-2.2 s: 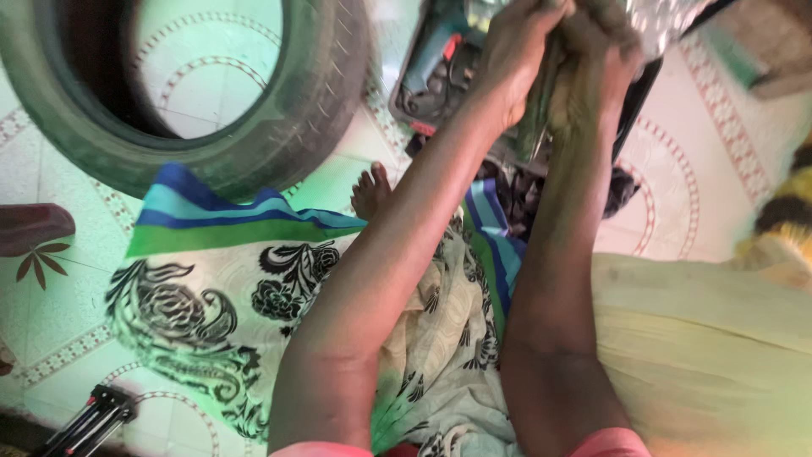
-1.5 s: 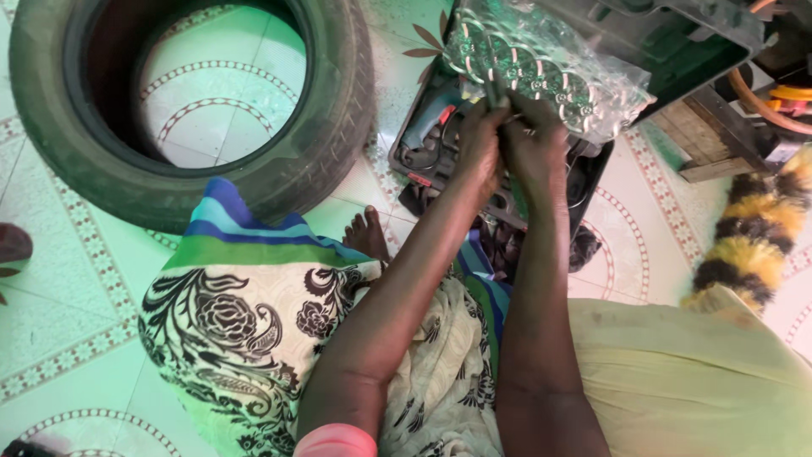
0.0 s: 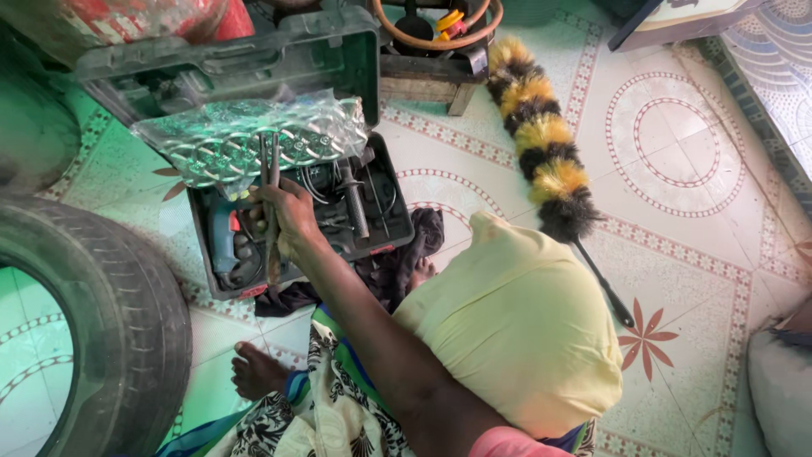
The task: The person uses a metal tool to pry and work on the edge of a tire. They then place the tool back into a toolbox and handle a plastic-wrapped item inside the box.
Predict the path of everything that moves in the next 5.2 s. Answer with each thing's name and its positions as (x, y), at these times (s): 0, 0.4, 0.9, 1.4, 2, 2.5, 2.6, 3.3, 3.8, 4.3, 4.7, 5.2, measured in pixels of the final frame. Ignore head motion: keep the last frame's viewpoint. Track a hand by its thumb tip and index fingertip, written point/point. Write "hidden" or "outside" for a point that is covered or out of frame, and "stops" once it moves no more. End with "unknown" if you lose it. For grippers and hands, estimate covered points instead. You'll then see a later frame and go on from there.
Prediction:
pointed steel chisel bit: (265, 197) (269, 199) (276, 189) (261, 158) (268, 165) (278, 171) (283, 173) (316, 179) (299, 181) (293, 183) (301, 177) (293, 178)
flat steel chisel bit: (274, 209) (278, 209) (284, 195) (275, 163) (279, 168) (302, 179) (310, 173) (325, 172) (313, 176) (302, 183) (313, 184) (306, 194)
left hand: (317, 418)/(310, 380) (319, 403)/(314, 356) (282, 337)/(271, 294) (281, 212)/(298, 207) (283, 212)/(294, 208) (287, 207)/(295, 200) (293, 209)/(298, 200) (318, 217)/(315, 202) (307, 209)/(318, 222) (302, 210)/(313, 203) (316, 209)/(319, 204) (311, 213)/(319, 205)
right hand: (258, 188)/(261, 188) (263, 189)/(262, 187) (279, 155)/(257, 158) (255, 169)/(247, 153) (270, 179)/(267, 162) (289, 179)/(288, 170) (297, 167)/(292, 158) (318, 143)/(309, 140) (308, 139)/(276, 132) (298, 145)/(269, 141) (303, 155)/(300, 142) (293, 156)/(282, 155)

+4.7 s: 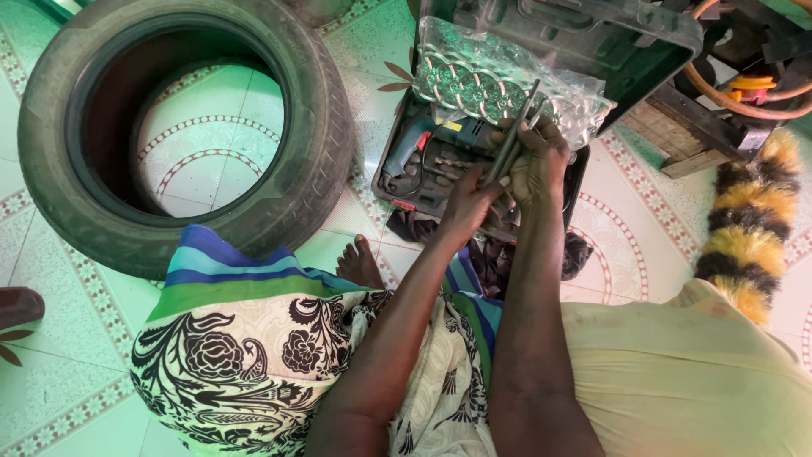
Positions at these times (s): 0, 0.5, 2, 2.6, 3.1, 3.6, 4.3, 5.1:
pointed steel chisel bit: (507, 143) (503, 140) (498, 138) (511, 129) (506, 144) (490, 135) (493, 138) (498, 132)
flat steel chisel bit: (514, 155) (504, 160) (506, 149) (519, 139) (516, 139) (508, 142) stops
left hand: (504, 178)/(505, 175) (495, 179)/(505, 176) (496, 175)/(495, 170) (505, 178)/(504, 180) (501, 180)/(506, 182) (486, 166)/(493, 161) (490, 169)/(494, 161) (494, 168)/(500, 162)
right hand: (524, 125)/(526, 114) (520, 121)/(508, 116) (511, 127)/(510, 119) (544, 119)/(533, 103) (515, 126)/(528, 100) (514, 122)/(513, 108) (513, 123)/(513, 108) (517, 114)/(519, 99)

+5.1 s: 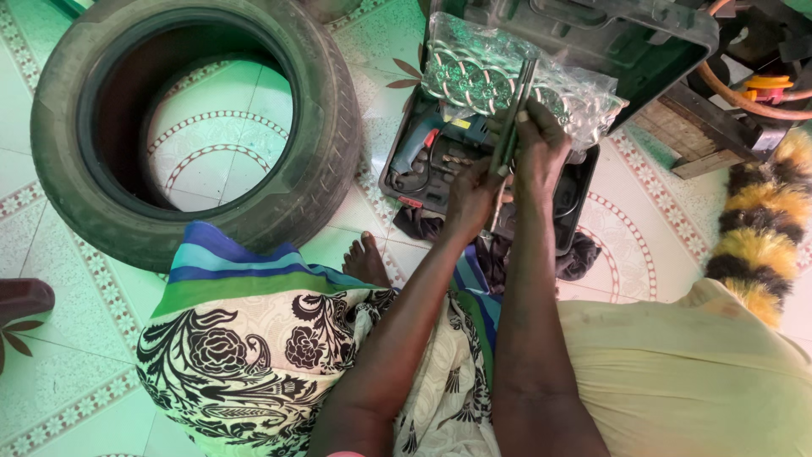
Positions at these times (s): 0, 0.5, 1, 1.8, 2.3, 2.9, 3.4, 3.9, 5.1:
pointed steel chisel bit: (505, 129) (490, 136) (479, 144) (486, 145) (478, 143) (464, 142) (467, 149) (468, 154) (472, 154)
flat steel chisel bit: (513, 143) (498, 145) (502, 136) (529, 132) (509, 122) (510, 130) (511, 159) (518, 140) (518, 161)
left hand: (501, 166)/(507, 160) (493, 168)/(501, 170) (483, 163)/(486, 156) (486, 159)/(490, 144) (486, 152)/(492, 140) (473, 151)/(468, 132) (475, 150)/(468, 139) (478, 158)/(478, 141) (479, 153)/(482, 138)
right hand: (525, 112)/(527, 97) (499, 138)/(494, 128) (501, 139)/(509, 117) (520, 119)/(537, 91) (495, 124)/(496, 114) (493, 137)/(499, 113) (495, 155)/(498, 127) (508, 149)/(511, 118) (497, 153)/(503, 126)

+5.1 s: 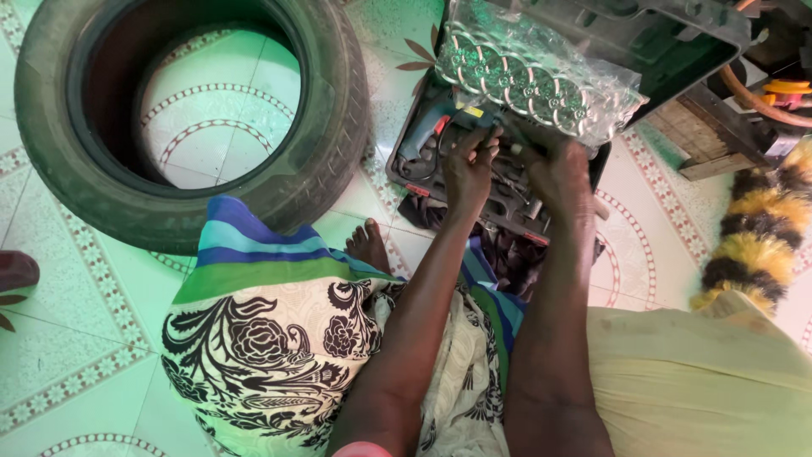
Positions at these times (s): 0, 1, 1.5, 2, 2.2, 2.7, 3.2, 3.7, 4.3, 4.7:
pointed steel chisel bit: (483, 142) (486, 139) (485, 140) (474, 126) (445, 88) (310, 115) (287, 104) (284, 106) (282, 103) (280, 99)
flat steel chisel bit: (535, 152) (534, 149) (537, 139) (512, 122) (509, 114) (422, 116) (341, 78) (317, 82) (315, 78) (318, 65)
left hand: (491, 142)/(496, 127) (490, 143)/(497, 125) (489, 144)/(495, 129) (475, 128)/(479, 107) (452, 94)/(448, 77) (319, 109)/(318, 100) (303, 113)/(298, 95) (289, 107)/(288, 89) (287, 106)/(282, 86) (286, 108)/(282, 89)
right hand: (515, 143)/(522, 115) (515, 141)/(524, 113) (521, 143)/(524, 109) (505, 131)/(507, 99) (492, 114)/(494, 79) (414, 122)/(407, 86) (346, 99)/(333, 64) (315, 76)/(280, 57) (319, 77)/(282, 51) (318, 70)/(286, 45)

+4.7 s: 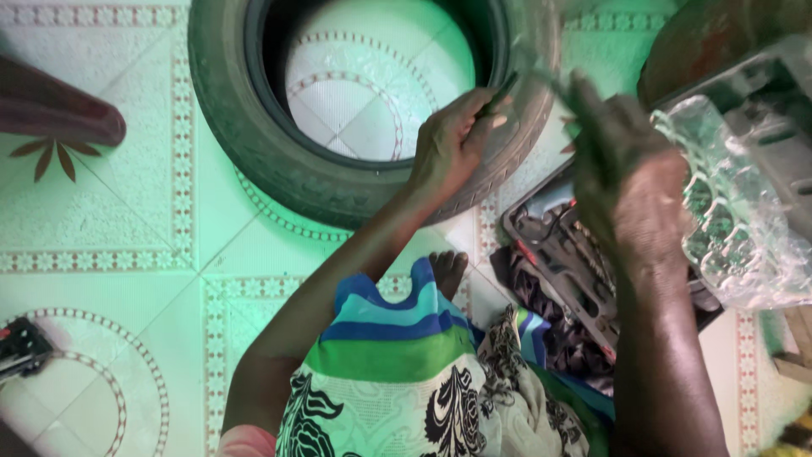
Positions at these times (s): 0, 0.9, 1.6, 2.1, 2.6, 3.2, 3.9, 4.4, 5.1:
pointed steel chisel bit: (491, 104) (494, 104) (497, 99) (517, 135) (495, 129) (493, 125) (491, 134) (470, 100) (487, 130)
flat steel chisel bit: (590, 121) (572, 108) (592, 109) (563, 172) (615, 174) (622, 163) (582, 179) (519, 196) (517, 189)
left hand: (491, 116)/(501, 96) (493, 116)/(504, 92) (486, 130)/(490, 112) (492, 151)/(497, 130) (483, 149)/(482, 131) (483, 144)/(480, 132) (482, 147)/(479, 131) (466, 140)/(464, 124) (472, 154)/(466, 143)
right hand: (584, 124)/(574, 78) (577, 114)/(567, 68) (583, 127)/(584, 95) (558, 175)/(569, 141) (602, 180)/(608, 149) (598, 168)/(614, 137) (571, 175)/(588, 135) (520, 203)/(522, 165) (518, 189)/(522, 157)

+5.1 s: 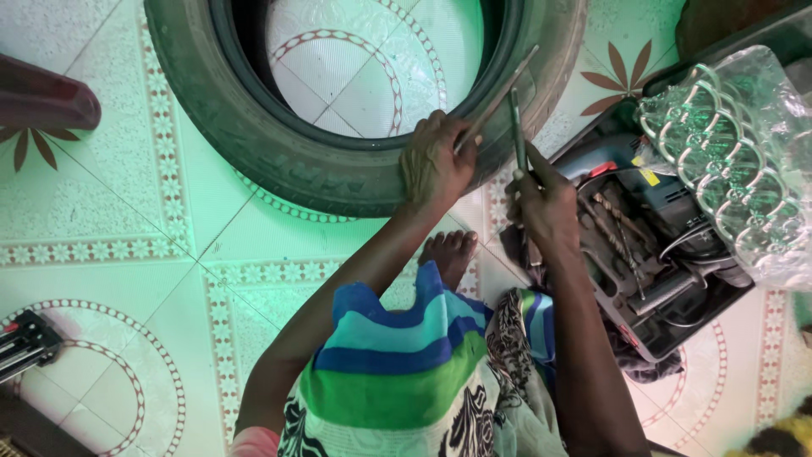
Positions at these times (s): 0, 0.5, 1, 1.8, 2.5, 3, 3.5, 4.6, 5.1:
pointed steel chisel bit: (490, 108) (491, 104) (490, 115) (490, 120) (491, 112) (494, 120) (493, 115) (505, 132) (494, 115)
flat steel chisel bit: (523, 171) (541, 145) (520, 171) (546, 154) (565, 140) (520, 168) (537, 160) (524, 169) (542, 158)
left hand: (474, 135)/(467, 123) (477, 147)/(468, 131) (478, 144)/(471, 127) (474, 154)/(468, 134) (478, 155)/(470, 135) (480, 147)/(472, 126) (473, 149)/(469, 129) (486, 162)/(487, 131) (474, 147)/(474, 117)
right hand: (524, 172)/(528, 137) (536, 169)/(543, 145) (524, 174)/(526, 155) (532, 174)/(552, 146) (549, 170)/(567, 141) (521, 172)/(534, 142) (523, 183)/(543, 153) (516, 179)/(521, 165) (527, 178)/(556, 149)

